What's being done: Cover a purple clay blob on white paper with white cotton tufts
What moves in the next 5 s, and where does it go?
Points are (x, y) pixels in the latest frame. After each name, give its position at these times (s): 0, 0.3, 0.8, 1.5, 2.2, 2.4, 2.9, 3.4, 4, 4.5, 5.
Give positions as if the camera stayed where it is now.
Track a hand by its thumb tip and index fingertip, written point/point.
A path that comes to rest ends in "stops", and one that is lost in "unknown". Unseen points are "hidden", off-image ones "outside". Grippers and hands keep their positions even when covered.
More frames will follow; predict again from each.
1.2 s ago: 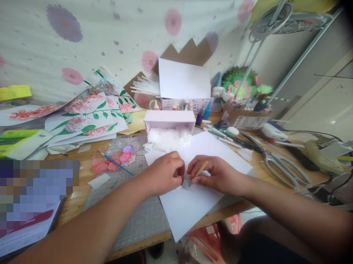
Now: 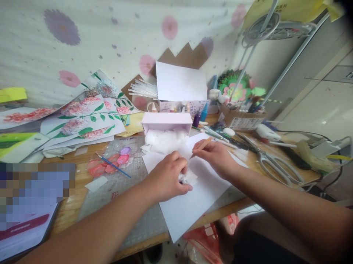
wooden-handled needle tool: (197, 152) (193, 140) (197, 147) (205, 161) (194, 174) (194, 174) (196, 178) (193, 175) (197, 151) (190, 140) (191, 147)
thin white cotton piece: hidden hidden (180, 145) (189, 172) (185, 182) (185, 180) (182, 182) (181, 173) hidden hidden hidden
thin white cotton piece: hidden hidden hidden hidden hidden hidden hidden hidden hidden (185, 146) (184, 154)
left hand: (189, 187)/(184, 176) (183, 178)/(183, 176) (185, 179)/(183, 176) (184, 178)/(183, 175) (182, 177)/(183, 176) (182, 176)/(183, 175) (182, 176)/(182, 175) (184, 179)/(183, 177) (186, 180)/(183, 175) (185, 179)/(183, 176) (183, 178)/(183, 171)
right hand: (194, 151)/(195, 156) (193, 138)/(194, 141) (185, 144)/(180, 145) (199, 168)/(196, 171) (190, 180)/(188, 182) (192, 177)/(190, 180) (190, 184)/(187, 187) (190, 180)/(188, 184) (195, 149)/(195, 154) (188, 139)/(188, 142) (188, 155)/(188, 157)

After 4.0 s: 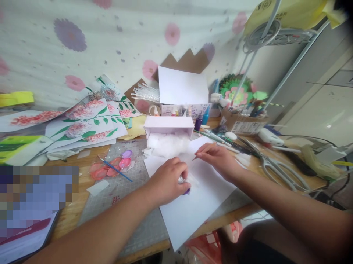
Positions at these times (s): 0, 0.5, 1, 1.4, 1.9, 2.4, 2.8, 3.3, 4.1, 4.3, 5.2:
wooden-handled needle tool: (199, 155) (191, 145) (193, 151) (199, 149) (206, 154) (204, 157) (208, 156) (213, 155) (212, 160) (212, 164) (193, 177)
thin white cotton piece: hidden (187, 150) (186, 158) (193, 161) (202, 163) (202, 168) (203, 169) (202, 171) (208, 171) (198, 182) (182, 179)
right hand: (197, 154)/(197, 158) (190, 143)/(190, 146) (190, 159)/(190, 162) (195, 156)/(193, 158) (201, 158)/(201, 159) (201, 164)/(202, 167) (202, 165)/(203, 168) (207, 162)/(208, 166) (208, 166)/(209, 170) (206, 175)/(206, 178) (190, 186)/(190, 188)

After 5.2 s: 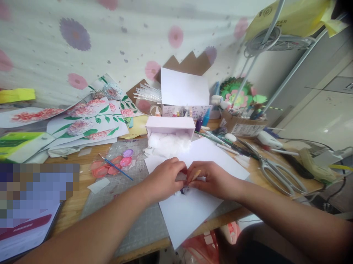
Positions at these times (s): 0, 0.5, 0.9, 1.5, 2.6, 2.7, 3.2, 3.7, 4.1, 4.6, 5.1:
wooden-handled needle tool: (194, 177) (199, 169) (198, 172) (212, 156) (199, 174) (199, 174) (196, 177) (201, 178) (202, 168) (201, 173) (204, 166)
thin white cotton piece: hidden hidden hidden (205, 165) (183, 178) (183, 180) (183, 180) (183, 176) (185, 177) (185, 178) (188, 176)
left hand: (185, 182)/(186, 177) (189, 190)/(187, 175) (186, 177)/(187, 174) (188, 182)/(187, 175) (189, 188)/(189, 176) (189, 190)/(189, 177) (185, 196)/(190, 177) (189, 183)/(189, 174) (189, 188)/(188, 174) (190, 187)/(189, 174) (192, 182)/(188, 175)
right hand: (191, 185)/(190, 187) (193, 179)/(197, 181) (191, 182)/(191, 184) (206, 161)/(208, 163) (193, 183)/(194, 187) (193, 184)/(195, 187) (191, 186)/(192, 188) (194, 189)/(192, 188) (195, 178)/(198, 182) (195, 183)/(196, 185) (196, 176)/(201, 178)

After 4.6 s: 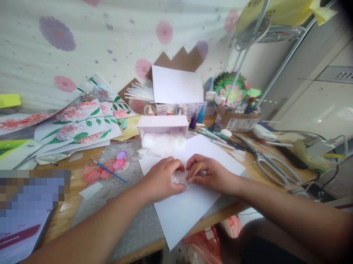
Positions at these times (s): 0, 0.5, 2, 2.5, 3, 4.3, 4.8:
wooden-handled needle tool: (195, 172) (197, 164) (185, 145) (196, 150) (197, 170) (190, 179) (202, 154)
thin white cotton piece: hidden hidden (172, 149) (186, 158) (184, 181) (180, 182) hidden
left hand: (185, 187)/(184, 173) (187, 181)/(183, 174) (164, 151)/(163, 148) (168, 155)/(166, 158) (183, 185)/(182, 188) (180, 183)/(177, 185) (185, 192)/(180, 179)
right hand: (189, 182)/(190, 184) (190, 175)/(194, 177) (180, 146)/(181, 149) (190, 151)/(191, 155) (192, 183)/(189, 181) (185, 187)/(183, 189) (196, 154)/(197, 160)

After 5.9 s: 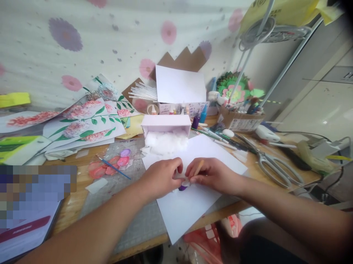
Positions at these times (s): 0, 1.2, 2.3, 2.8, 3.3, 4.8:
wooden-handled needle tool: (196, 172) (197, 185) (199, 176) (197, 171) (202, 159) (228, 159)
left hand: (183, 181)/(179, 174) (182, 182)/(179, 175) (178, 181)/(178, 175) (185, 178)/(177, 170) (170, 180)/(173, 185) outside
right hand: (191, 183)/(194, 184) (192, 187)/(188, 190) (197, 180)/(194, 180) (194, 174)/(193, 177) (197, 163)/(195, 165) (223, 165)/(220, 163)

